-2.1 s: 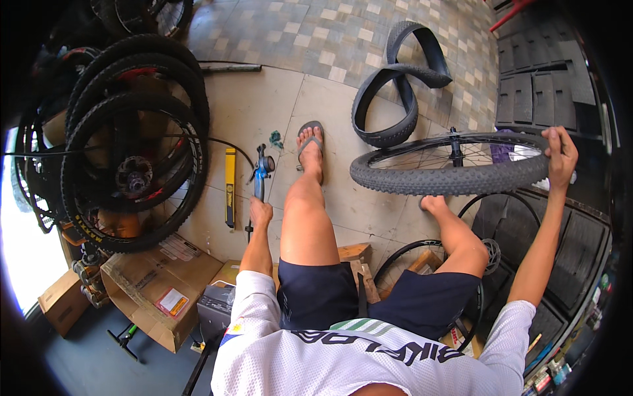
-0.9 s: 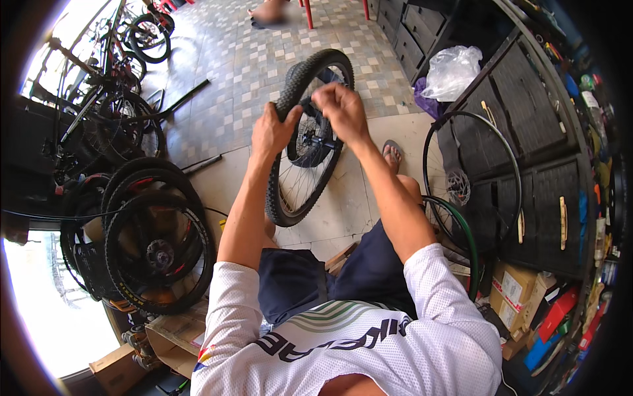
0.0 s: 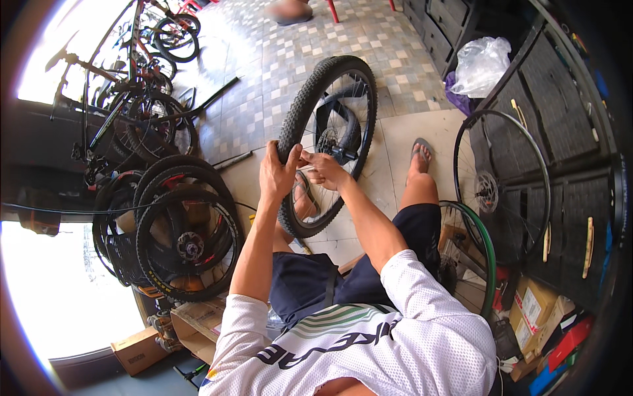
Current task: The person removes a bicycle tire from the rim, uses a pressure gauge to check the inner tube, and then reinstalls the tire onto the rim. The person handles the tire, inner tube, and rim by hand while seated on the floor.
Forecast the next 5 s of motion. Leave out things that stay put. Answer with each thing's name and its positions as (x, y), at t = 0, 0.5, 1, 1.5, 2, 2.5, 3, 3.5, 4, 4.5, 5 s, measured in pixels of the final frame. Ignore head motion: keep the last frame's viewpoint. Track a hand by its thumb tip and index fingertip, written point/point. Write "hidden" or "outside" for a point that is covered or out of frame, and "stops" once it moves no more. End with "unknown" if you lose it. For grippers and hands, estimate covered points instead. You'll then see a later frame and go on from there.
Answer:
bicycle wheel with knobby tire: (328, 144) (326, 144) (325, 144) (327, 144) (325, 143) (325, 144) (326, 144) (337, 142) (344, 139) (352, 136) (354, 138)
left hand: (300, 146)/(282, 144) (295, 148)/(279, 147) (296, 148)/(281, 147) (299, 147)/(283, 146) (304, 147)/(286, 145) (307, 145)/(288, 143) (304, 151)/(285, 145) (311, 145)/(292, 141) (326, 119)/(306, 115) (338, 112)/(318, 106) (339, 114)/(319, 109)
right hand: (305, 153)/(303, 163) (301, 156)/(301, 164) (302, 155)/(300, 163) (306, 156)/(303, 163) (309, 153)/(306, 160) (311, 149)/(307, 160) (311, 156)/(307, 160) (313, 152)/(309, 153) (526, 55)/(527, 58) unknown

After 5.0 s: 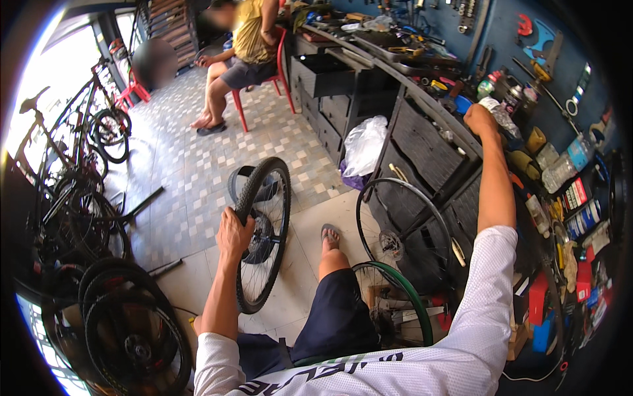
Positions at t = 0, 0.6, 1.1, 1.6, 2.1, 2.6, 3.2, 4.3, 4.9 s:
bicycle wheel with knobby tire: (263, 234) (247, 238) (245, 241) (245, 242) (245, 243) (245, 242) (246, 242) (207, 235) (186, 203)
left hand: (248, 217)/(233, 215) (215, 237)/(206, 240) (213, 250)/(205, 252) (213, 250)/(205, 250) (215, 250)/(206, 251) (217, 250)/(207, 250) (217, 249)/(207, 249) (129, 306)/(147, 306) (92, 276)/(109, 266)
right hand: (466, 114)/(469, 114) (248, 238)/(247, 236) (230, 258)/(225, 260) (226, 257)/(224, 263) (229, 253)/(226, 265) (231, 252)/(226, 264) (227, 254)/(227, 257) (314, 159)/(311, 167) (342, 188)/(334, 194)

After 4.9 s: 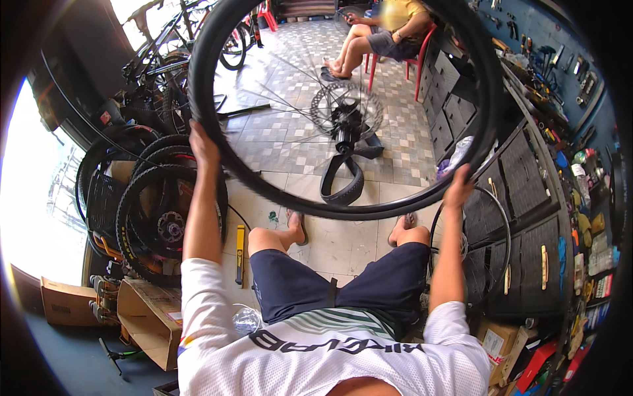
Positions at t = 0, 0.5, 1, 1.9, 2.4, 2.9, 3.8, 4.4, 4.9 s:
bicycle wheel with knobby tire: (344, 107) (341, 181) (295, 164) (345, 109) (330, 170) (369, 180) (345, 117) (352, 162) (347, 123)
left hand: (195, 126)/(215, 130) (238, 150)/(238, 166) (186, 75)/(205, 83) (222, 121)/(225, 121) (235, 130)/(233, 140) (265, 170)/(271, 186) (211, 84)/(218, 86) (248, 170)/(254, 180) (217, 119)/(227, 127)
right hand: (462, 165)/(450, 170) (440, 180)/(443, 194) (418, 183)/(403, 189) (475, 143)/(471, 139) (443, 187)/(443, 193) (474, 138)/(481, 158) (446, 192)/(429, 198) (458, 130)/(458, 134) (459, 170)/(456, 168)

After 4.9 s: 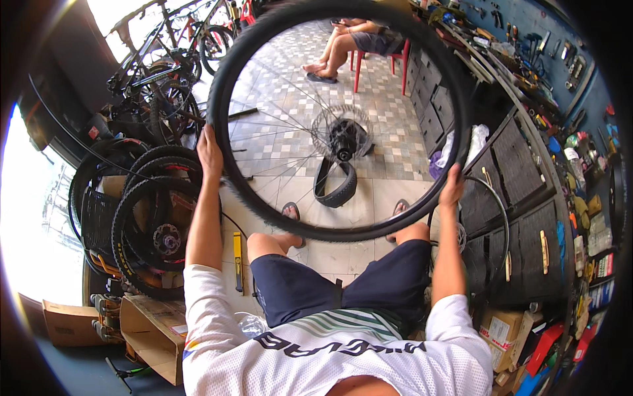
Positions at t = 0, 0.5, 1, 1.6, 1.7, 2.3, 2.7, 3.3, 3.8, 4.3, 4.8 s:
bicycle wheel with knobby tire: (339, 124) (429, 136) (396, 160) (405, 165) (406, 165) (410, 164) (428, 160) (442, 147) stops
bare spoked rim with brake disc: (471, 233) (471, 233) (471, 233) (471, 233) (471, 233) (471, 233) (471, 233) (471, 233) (471, 233) (471, 233) (498, 203)
left hand: (208, 128)/(218, 136) (299, 133)/(301, 139) (310, 199)/(314, 205) (377, 197)/(375, 198) (377, 200)/(375, 200) (295, 219)/(292, 218) (283, 219)/(278, 221) (291, 215)/(284, 218) (296, 215)/(288, 217) (296, 218)/(288, 219) (294, 222)/(287, 223)
right hand: (454, 163)/(451, 161) (543, 88)/(534, 85) (403, 140)/(423, 143) (406, 162)/(425, 163) (409, 161)/(428, 162) (421, 156)/(432, 158) (448, 149)/(453, 154) (466, 146)/(474, 151) (476, 159)/(487, 159) (502, 217)/(510, 220) (496, 231)/(504, 233)

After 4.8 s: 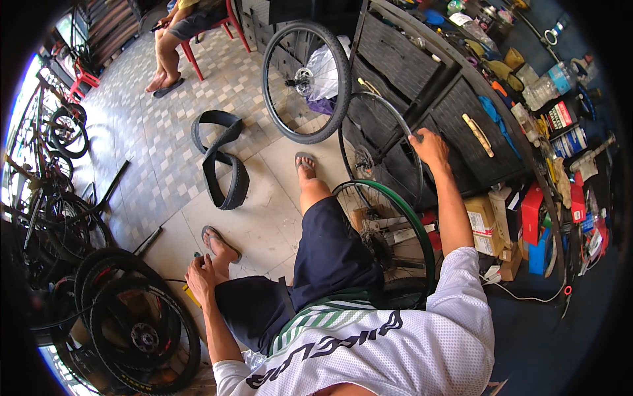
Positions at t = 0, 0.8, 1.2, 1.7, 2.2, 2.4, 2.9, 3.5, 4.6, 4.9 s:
bare spoked rim with brake disc: (381, 155) (391, 160) (409, 154) (317, 52) (180, 198) (174, 230) (196, 228) (180, 219) (218, 247) (224, 261)
loose black bicycle tire: (220, 158) (220, 158) (220, 158) (220, 158) (220, 158) (220, 158) (220, 158) (220, 158) (248, 122) (197, 95)
left hand: (206, 257)/(203, 261) (208, 256)/(206, 261) (209, 246)/(206, 250) (217, 79)/(239, 62) (131, 148)/(131, 152) (133, 187)/(135, 194) (178, 224)/(179, 227) (169, 226)/(170, 226) (217, 246)/(209, 247) (217, 259)/(192, 264)
right hand: (410, 136)/(421, 132) (418, 144)/(427, 147) (459, 146)/(465, 151) (401, 95)/(417, 79) (443, 57)/(463, 52) (451, 58)/(471, 50) (321, 87)/(323, 70) (238, 204)/(236, 200) (162, 61)/(148, 28) unknown

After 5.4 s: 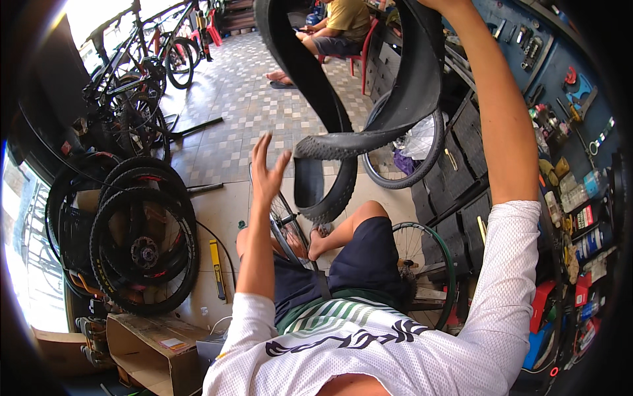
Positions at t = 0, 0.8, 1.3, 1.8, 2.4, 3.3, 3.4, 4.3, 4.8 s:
bare spoked rim with brake disc: (293, 228) (293, 228) (293, 228) (293, 228) (293, 228) (293, 228) (293, 228) (290, 210) (284, 214)
loose black bicycle tire: (348, 104) (356, 93) (332, 102) (352, 112) (352, 121) (366, 138) (357, 138) (345, 147) (320, 120)
left hand: (294, 158)/(271, 135) (235, 34)/(229, 26) (267, 64)/(248, 38) (307, 56)/(288, 44) (359, 75)/(353, 43) (339, 95)/(340, 85) (354, 104)/(351, 88) (283, 204)/(260, 191) (274, 198)/(267, 194)
right hand: outside (462, 65)/(468, 52) (442, 104)/(445, 94) (450, 129)/(451, 121) (389, 85)/(400, 61) (441, 182)/(445, 165) (441, 171)/(439, 155) (363, 121)/(374, 99) (338, 102)/(355, 83)

